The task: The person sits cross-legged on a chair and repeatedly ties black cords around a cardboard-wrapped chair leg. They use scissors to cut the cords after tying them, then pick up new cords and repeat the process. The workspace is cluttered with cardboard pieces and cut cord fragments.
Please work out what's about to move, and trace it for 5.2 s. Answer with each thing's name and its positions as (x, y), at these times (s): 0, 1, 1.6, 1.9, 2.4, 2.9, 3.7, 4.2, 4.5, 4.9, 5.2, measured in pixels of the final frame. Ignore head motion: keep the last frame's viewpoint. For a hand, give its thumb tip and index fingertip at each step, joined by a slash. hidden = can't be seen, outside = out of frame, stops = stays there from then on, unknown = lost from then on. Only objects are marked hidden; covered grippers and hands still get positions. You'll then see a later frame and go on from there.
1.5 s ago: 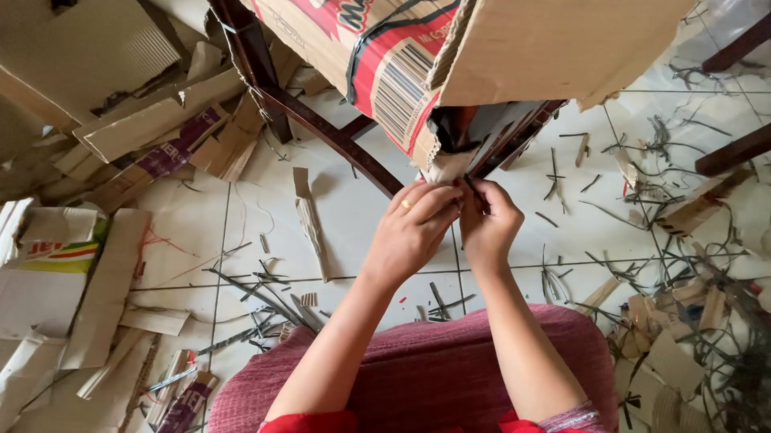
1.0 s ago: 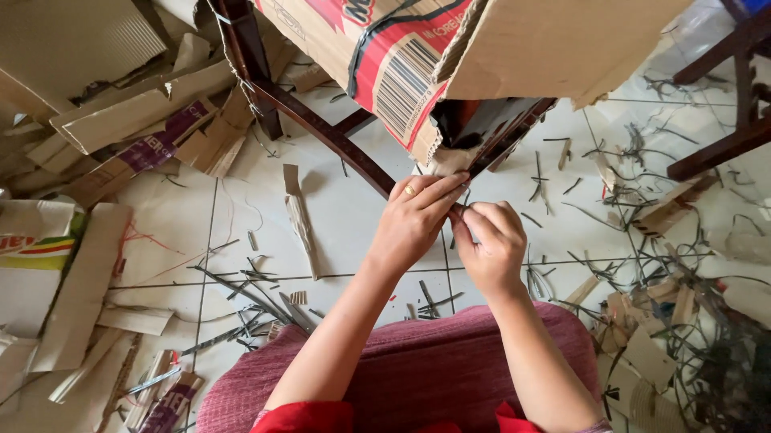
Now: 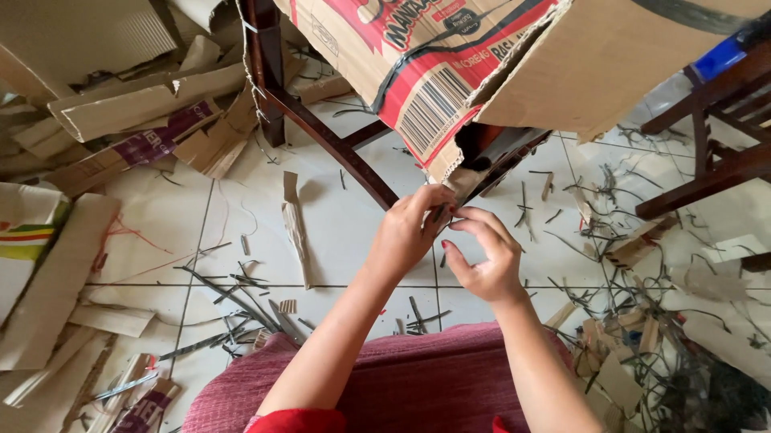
black cord: (447, 218) (443, 205) (437, 208) (434, 207) (439, 206) (436, 202) (436, 201) (447, 209) (430, 213) (433, 206) (441, 204)
left hand: (448, 207)/(450, 195) (438, 205)/(443, 188) (438, 218)/(438, 209) (425, 207)/(410, 205) (421, 201)/(402, 209) (411, 193)/(395, 201) (435, 202)/(427, 198) (425, 193)/(422, 198) stops
right hand: (444, 234)/(453, 228) (444, 207)/(443, 206) (450, 212)/(442, 216) (446, 219)/(447, 216) (462, 214)/(460, 219) (469, 204)/(464, 210) (461, 218)/(446, 207) (454, 229)/(451, 227) (428, 235)/(428, 236) (439, 224)/(435, 233) (460, 208)/(458, 216)

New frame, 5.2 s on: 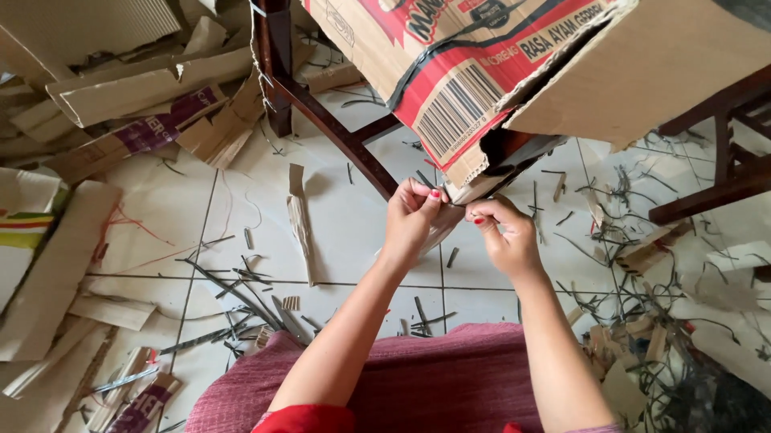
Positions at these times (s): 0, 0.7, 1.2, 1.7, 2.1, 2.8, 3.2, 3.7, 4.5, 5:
left hand: (439, 191)/(433, 194) (452, 212)/(459, 210) (454, 211)/(458, 207) (452, 216)/(451, 203) (447, 218)/(444, 205) (446, 212)/(437, 211) (449, 211)/(450, 211) (433, 196)/(437, 201) (409, 336)/(378, 310) (399, 389)/(394, 375)
right hand: (473, 211)/(471, 219) (460, 219)/(461, 219) (448, 229)/(464, 216) (462, 204)/(471, 199) (460, 205)/(457, 208) (459, 208)/(456, 206) (458, 215)/(454, 210) (472, 204)/(474, 206) (414, 300)/(414, 286) (411, 305)/(406, 298)

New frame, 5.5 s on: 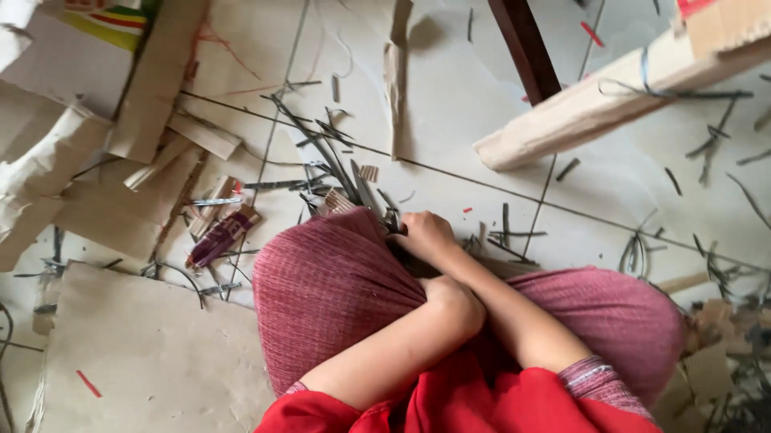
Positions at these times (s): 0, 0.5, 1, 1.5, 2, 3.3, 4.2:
black-handled scissors: (388, 220) (432, 200) (466, 203) (608, 224) (593, 242) (603, 181) (707, 279)
black cord: (651, 89) (651, 89) (651, 89) (695, 104) (632, 101) (601, 89) (560, 61)
left hand: (459, 297)/(458, 286) (479, 287)/(465, 288) (469, 246)/(459, 211) (721, 116)/(749, 96) (608, 118)/(620, 107) (572, 80)/(574, 87) (453, 231)/(456, 200)
right hand: (392, 237)/(404, 234) (442, 198)/(450, 192) (473, 219)/(490, 218) (593, 246)/(614, 243) (613, 294)/(552, 273) (620, 215)/(574, 235) (732, 275)/(708, 269)

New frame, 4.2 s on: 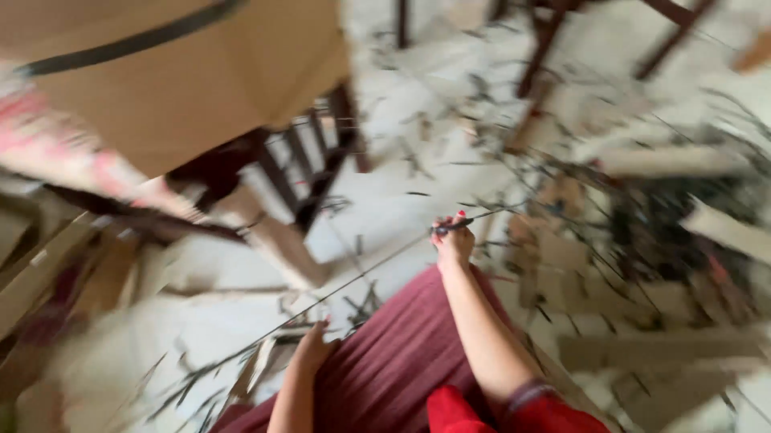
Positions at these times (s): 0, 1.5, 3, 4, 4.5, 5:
black-handled scissors: (455, 224) (676, 222) (400, 249) (189, 315) (285, 308) (306, 337)
black cord: hidden hidden (369, 248) (163, 340) (208, 315) (195, 300)
left hand: (339, 341)/(327, 320) (509, 296)/(512, 283) (374, 293)/(354, 269) (118, 346)/(108, 319) (152, 339)/(127, 310) (225, 322)/(205, 286)
right hand: (458, 211)/(446, 221) (659, 235)/(665, 244) (378, 290)/(383, 272) (209, 341)/(204, 325) (301, 324)/(308, 315) (249, 296)/(246, 280)

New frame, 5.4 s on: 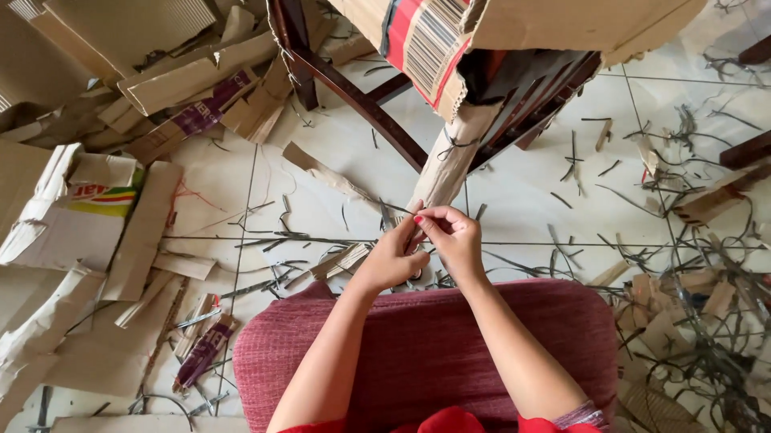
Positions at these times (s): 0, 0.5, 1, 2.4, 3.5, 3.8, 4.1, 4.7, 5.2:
black cord: (398, 209) (395, 203) (399, 207) (513, 199) (499, 169) (491, 173) (478, 195) (526, 169) (519, 168)
left hand: (428, 259)/(433, 209) (410, 210)/(425, 204) (417, 211)/(430, 213) (430, 204)/(435, 203) (413, 194)/(417, 189) (402, 196)/(407, 190) (403, 198)/(407, 190) (407, 201)/(409, 189) (408, 204)/(410, 191)
right hand: (416, 217)/(416, 214) (411, 228)/(410, 223) (419, 237)/(411, 229) (536, 209)/(536, 204) (503, 175)/(499, 174) (496, 181)/(491, 183) (483, 205)/(485, 199) (533, 185)/(535, 180) (529, 185)/(532, 180)

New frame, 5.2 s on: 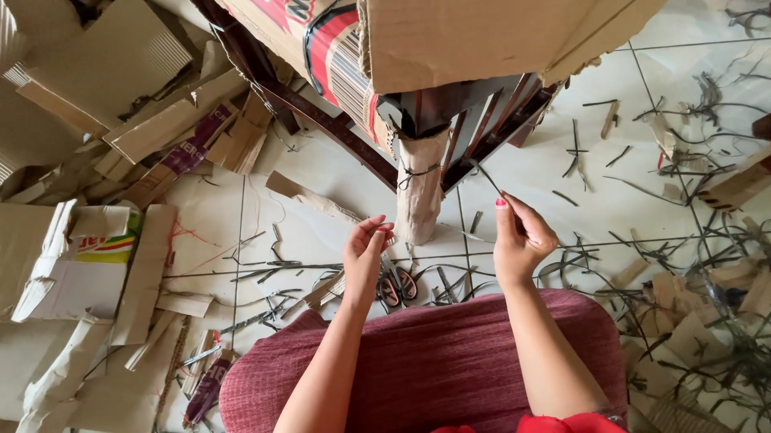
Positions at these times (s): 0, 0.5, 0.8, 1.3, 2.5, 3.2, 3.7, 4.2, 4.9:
black cord: (490, 183) (477, 170) (463, 175) (449, 184) (446, 214) (430, 225) (415, 230) (402, 216) (415, 224)
left hand: (381, 230)/(383, 215) (382, 231)/(383, 216) (383, 232)/(384, 216) (371, 219)/(366, 200) (373, 236)/(374, 238) (424, 221)/(428, 218) (409, 224)/(407, 217) (416, 228)/(418, 223) (414, 230)/(402, 220)
right hand: (504, 200)/(506, 195) (489, 186)/(487, 181) (468, 179)/(464, 181) (454, 180)/(452, 185) (452, 228)/(449, 226) (438, 247)/(435, 248) (426, 269)/(417, 239) (415, 236)/(403, 236) (421, 223)/(423, 224)

